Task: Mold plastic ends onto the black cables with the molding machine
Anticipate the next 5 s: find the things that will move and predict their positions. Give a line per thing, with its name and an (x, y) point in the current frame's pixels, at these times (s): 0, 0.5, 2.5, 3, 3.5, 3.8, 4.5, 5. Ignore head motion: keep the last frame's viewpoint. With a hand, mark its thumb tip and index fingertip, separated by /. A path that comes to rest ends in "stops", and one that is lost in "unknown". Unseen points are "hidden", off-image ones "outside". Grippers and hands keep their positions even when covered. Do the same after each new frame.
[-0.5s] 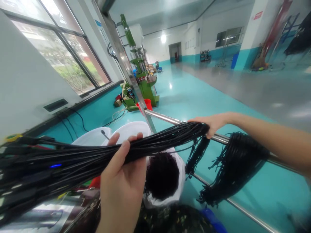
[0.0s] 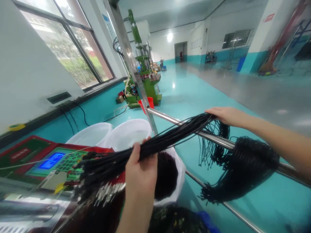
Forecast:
bundle of black cables with molded ends: (163, 140) (192, 155) (193, 136) (193, 136) hidden hidden hidden hidden
left hand: (140, 144)/(140, 142) (163, 180)/(163, 174) (167, 217)/(169, 217) (157, 225)/(159, 227) unknown
right hand: (216, 114)/(205, 112) (237, 129)/(213, 124) unknown

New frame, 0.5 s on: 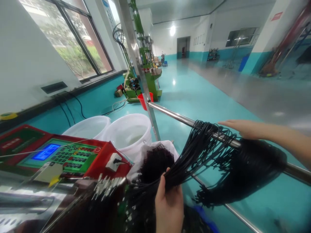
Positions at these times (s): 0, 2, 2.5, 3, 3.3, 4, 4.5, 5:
bundle of black cables with molded ends: (194, 152) (196, 134) (196, 134) hidden hidden hidden hidden hidden
left hand: (165, 177)/(166, 170) (166, 213)/(167, 213) (156, 220)/(158, 222) unknown

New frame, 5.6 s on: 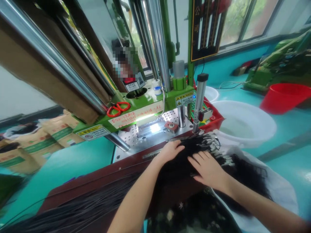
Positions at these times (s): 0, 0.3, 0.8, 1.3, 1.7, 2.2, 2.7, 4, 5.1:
large bundle of black cables with bare metal plugs: (131, 184) (131, 186) (129, 189) (124, 196) stops
small bunch of black cables with bare metal plugs: hidden hidden hidden (185, 151) (211, 160) (215, 153) hidden (223, 182) (165, 171)
left hand: (184, 145)/(182, 147) (187, 149)/(184, 149) (177, 151)/(174, 153) (175, 159)/(175, 159) (199, 164)/(201, 173) (211, 148)/(210, 157) (185, 147)/(183, 148) (228, 174)/(233, 179) (169, 165)/(173, 169)
right hand: (195, 175)/(190, 158) (205, 171)/(201, 162) (196, 173)/(189, 163) (201, 149)/(192, 141) (212, 146)/(203, 141) (226, 139)/(212, 134) unknown

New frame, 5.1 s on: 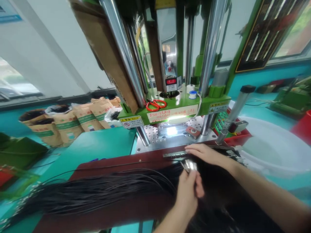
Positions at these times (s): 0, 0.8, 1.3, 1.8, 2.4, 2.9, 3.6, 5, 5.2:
metal cable fixture bar: (179, 155) (193, 160) (205, 162) (208, 158) (201, 159) (205, 158) (201, 160) (200, 163) (199, 163)
small bunch of black cables with bare metal plugs: (190, 175) (190, 180) (204, 184) (192, 176) (202, 188) (201, 189) (200, 189) (197, 190) (196, 189)
left hand: (197, 169)/(199, 175) (199, 174)/(197, 181) (215, 181)/(211, 188) (199, 166)/(200, 170) (210, 174)/(203, 179) unknown
right hand: (192, 154)/(186, 155) (207, 171)/(209, 175) (214, 170)/(205, 169) (216, 169)/(209, 162) (211, 173)/(203, 164) (215, 171)/(207, 164) (212, 174)/(203, 166) stops

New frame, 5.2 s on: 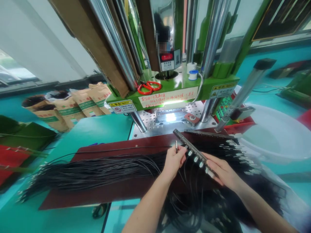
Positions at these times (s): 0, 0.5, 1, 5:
small bunch of black cables with bare metal plugs: (190, 173) (188, 174) (187, 174) (179, 135)
left hand: (187, 146)/(184, 152) (180, 144)/(181, 151) (180, 145)/(178, 157) (173, 113)/(172, 113)

